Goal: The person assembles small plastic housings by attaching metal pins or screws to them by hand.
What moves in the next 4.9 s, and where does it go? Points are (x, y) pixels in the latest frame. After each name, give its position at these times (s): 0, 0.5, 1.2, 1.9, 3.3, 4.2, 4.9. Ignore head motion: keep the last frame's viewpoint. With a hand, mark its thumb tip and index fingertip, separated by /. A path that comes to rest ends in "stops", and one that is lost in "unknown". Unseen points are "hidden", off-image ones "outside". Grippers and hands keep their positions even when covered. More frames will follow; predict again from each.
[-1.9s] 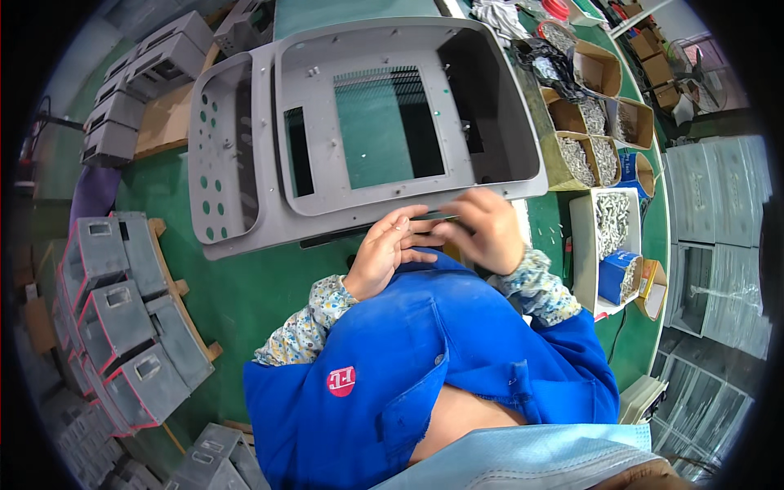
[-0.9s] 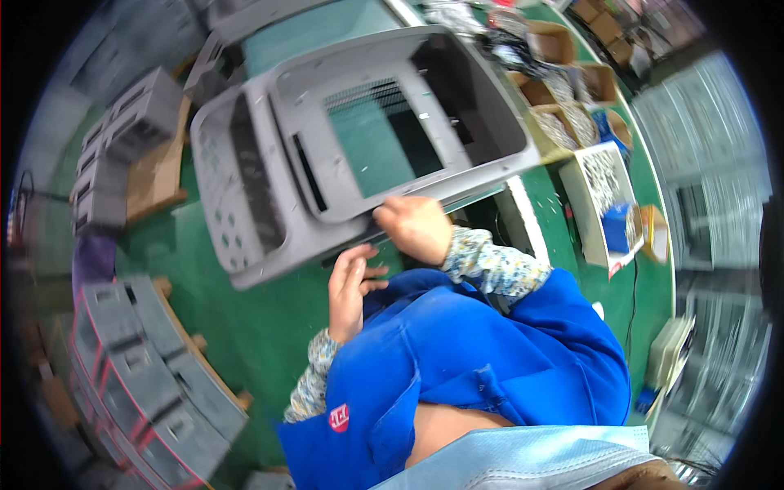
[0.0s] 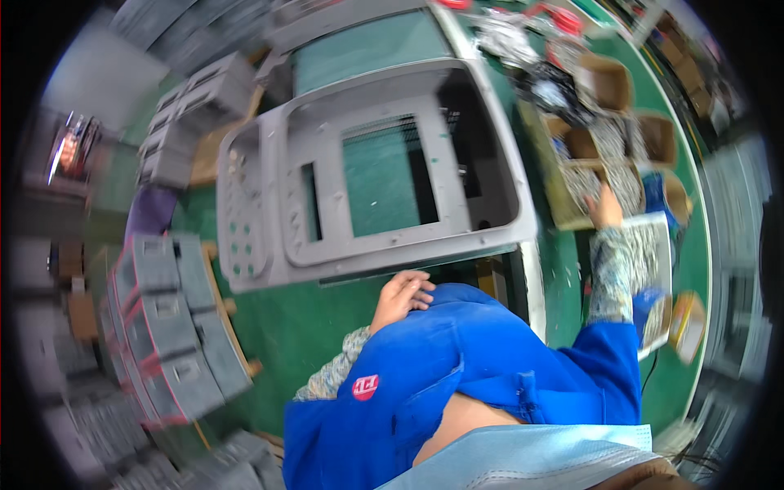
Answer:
handful of small metal pins: hidden hidden (581, 178) hidden (276, 300) (272, 306) (269, 326)
left hand: (416, 280)/(425, 276) (452, 273)/(457, 271) (455, 274)/(461, 269) (442, 250)/(464, 246) (266, 283)/(275, 276) (260, 287)/(275, 288) (260, 304)/(275, 316)
right hand: (586, 197)/(602, 183) (577, 189)/(582, 187) (578, 173)/(583, 177) (452, 277)/(444, 268) (295, 230)/(291, 228) (304, 225)/(302, 224) (261, 292)/(262, 288)

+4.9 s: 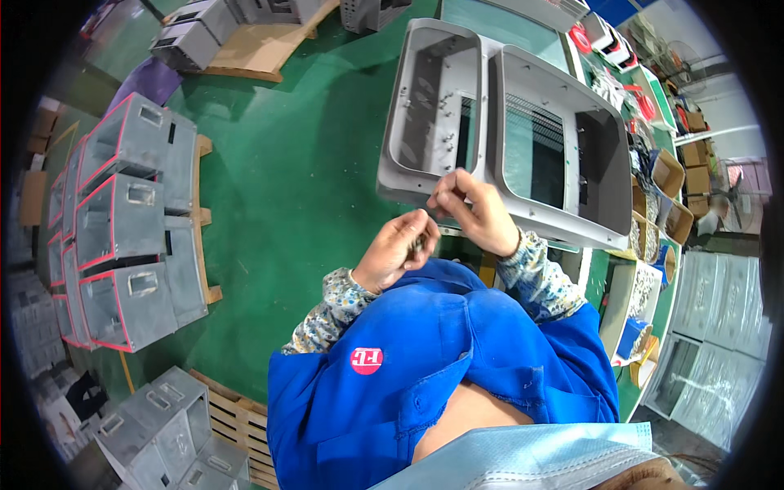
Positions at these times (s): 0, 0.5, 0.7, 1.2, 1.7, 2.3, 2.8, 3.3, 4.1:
large gray plastic housing: (508, 141) (508, 141) (508, 141) (508, 141) (508, 141) (509, 159) (510, 129) (496, 83) (563, 86)
handful of small metal pins: (416, 245) (401, 244) (404, 241) (405, 238) hidden hidden (395, 226) (452, 245) (546, 155)
left hand: (420, 214)/(432, 236) (401, 220)/(416, 221) (404, 219)/(417, 219) (402, 216)/(415, 219) (375, 214)/(384, 218) (396, 219)/(403, 223) (379, 192)/(396, 187) (440, 224)/(447, 211) (555, 149)/(540, 102)
right hand: (441, 200)/(440, 197) (434, 201)/(432, 192) (440, 199)/(429, 185) (421, 189)/(434, 190) (552, 202)/(561, 180) (606, 198)/(610, 206) (643, 84)/(644, 100) (580, 22)/(579, 27) (560, 156)/(552, 137)

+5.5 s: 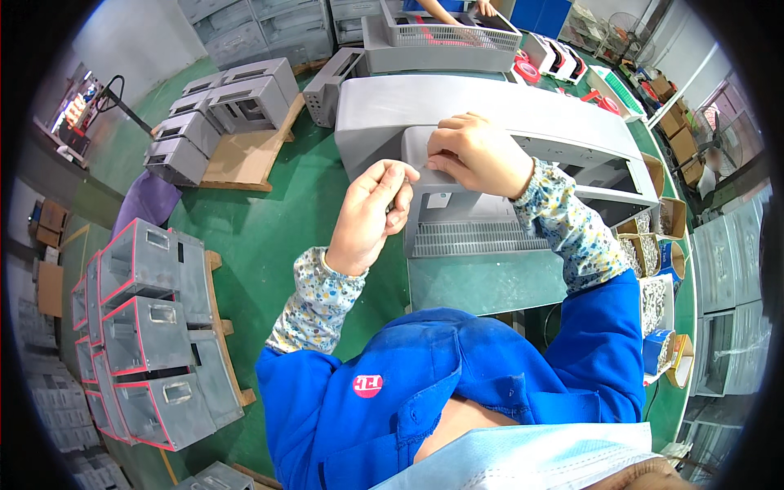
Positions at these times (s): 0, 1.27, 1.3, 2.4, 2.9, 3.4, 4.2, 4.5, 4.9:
handful of small metal pins: (392, 205) (385, 173) (386, 173) (402, 166) (436, 185) (418, 212) (403, 240) (400, 252) (412, 266)
left hand: (389, 165)/(410, 174) (393, 139)/(406, 148) (393, 139)/(406, 148) (408, 136)/(425, 138) (437, 145)/(450, 171) (424, 177)/(441, 188) (398, 204)/(419, 204) (396, 231)/(411, 226) (414, 236)/(437, 240)
right hand: (439, 158)/(439, 156) (435, 141)/(431, 138) (436, 141)/(431, 138) (469, 131)/(470, 131) (464, 157)/(450, 148) (482, 167)/(478, 164) (476, 204)/(481, 201) (470, 197)/(476, 200) (460, 195)/(480, 210)

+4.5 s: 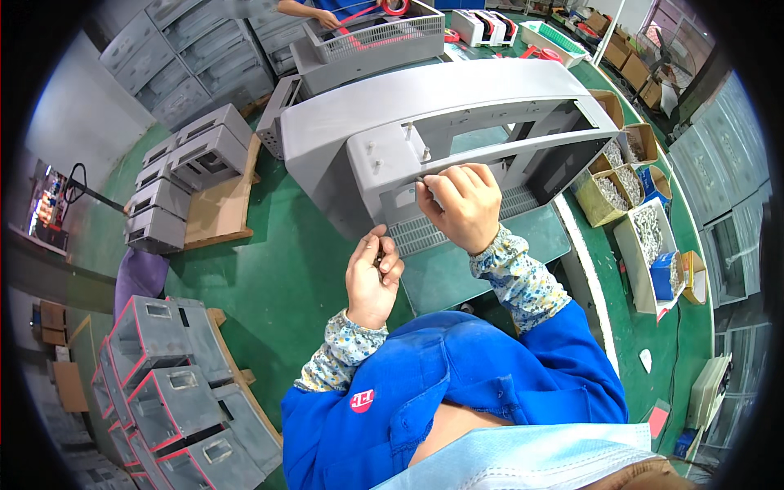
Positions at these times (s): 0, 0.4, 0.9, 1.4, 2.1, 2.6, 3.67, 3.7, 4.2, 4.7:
handful of small metal pins: (380, 256) (394, 266) (436, 255) (451, 233) (528, 216) (540, 199) (557, 188) (555, 187) (574, 177) (568, 186)
left hand: (370, 238)/(383, 229) (387, 237)/(411, 234) (449, 236)/(466, 231) (452, 211)/(462, 212) (532, 191)/(531, 210) (539, 186)/(545, 183) (553, 168)/(558, 166) (553, 168)/(558, 167) (569, 150)/(581, 166) (565, 162)/(575, 166)
right hand: (428, 184)/(433, 185) (417, 186)/(440, 194) (486, 215)/(487, 210) (533, 163)/(540, 157) (538, 217)/(533, 206) (592, 149)/(598, 143) (593, 129)/(592, 123) (591, 126)/(589, 120) (583, 128)/(588, 122) (577, 102)/(575, 99)

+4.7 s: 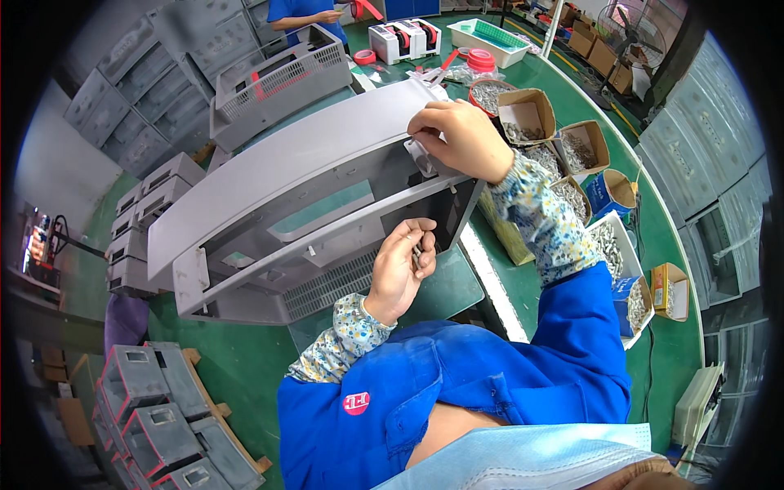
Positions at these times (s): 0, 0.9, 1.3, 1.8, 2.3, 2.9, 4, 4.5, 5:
handful of small metal pins: (416, 256) (410, 269) (408, 272) (420, 275) (432, 291) (420, 280) (438, 252) (442, 244) (446, 236)
left hand: (412, 224)/(429, 225) (425, 248)/(430, 273) (406, 258)/(412, 254) (418, 253)/(429, 255) (444, 276)/(440, 292) (424, 266)/(429, 261) (437, 235)/(445, 237) (457, 221)/(461, 242) (443, 221)/(454, 222)
right hand: (422, 137)/(418, 133) (434, 274)/(442, 269) (470, 212)/(471, 216) (469, 211)/(471, 214) (450, 292)/(445, 283) (445, 249)/(447, 250) (469, 204)/(466, 198) (474, 223)/(472, 212) (471, 188)/(466, 184)

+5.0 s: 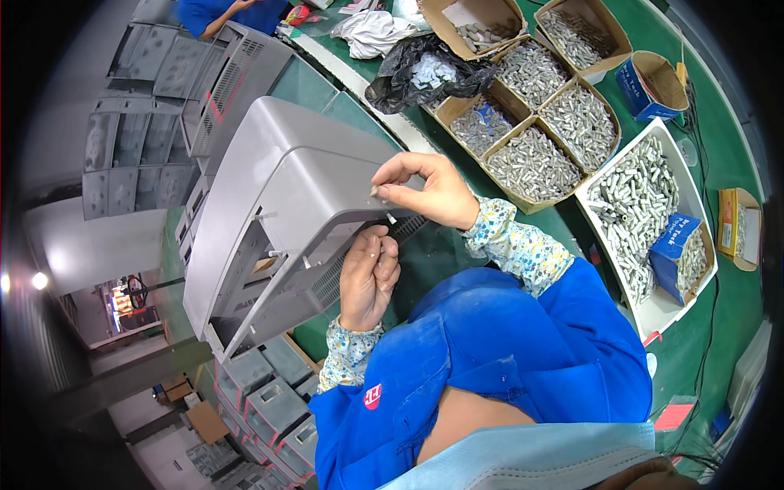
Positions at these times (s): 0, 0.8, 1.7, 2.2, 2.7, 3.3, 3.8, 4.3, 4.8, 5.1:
handful of small metal pins: (377, 255) (387, 248) (392, 251) (410, 256) (413, 261) (428, 258) (429, 257) (416, 258) hidden hidden
left hand: (370, 238)/(386, 231) (372, 236)/(390, 234) (382, 243)/(389, 245) (401, 241)/(412, 243) (408, 244)/(417, 238) (422, 235)/(430, 226) (424, 239)/(437, 231) (412, 239)/(423, 232) (427, 233)/(435, 248) (431, 240)/(439, 252)
right hand: (386, 191)/(381, 185) (400, 208)/(392, 202) (387, 212)/(392, 203) (442, 212)/(438, 207) (432, 199)/(431, 197) (432, 249)/(427, 243) (440, 237)/(437, 237) (441, 203)/(440, 201) (441, 203)/(443, 202) (440, 235)/(436, 236)

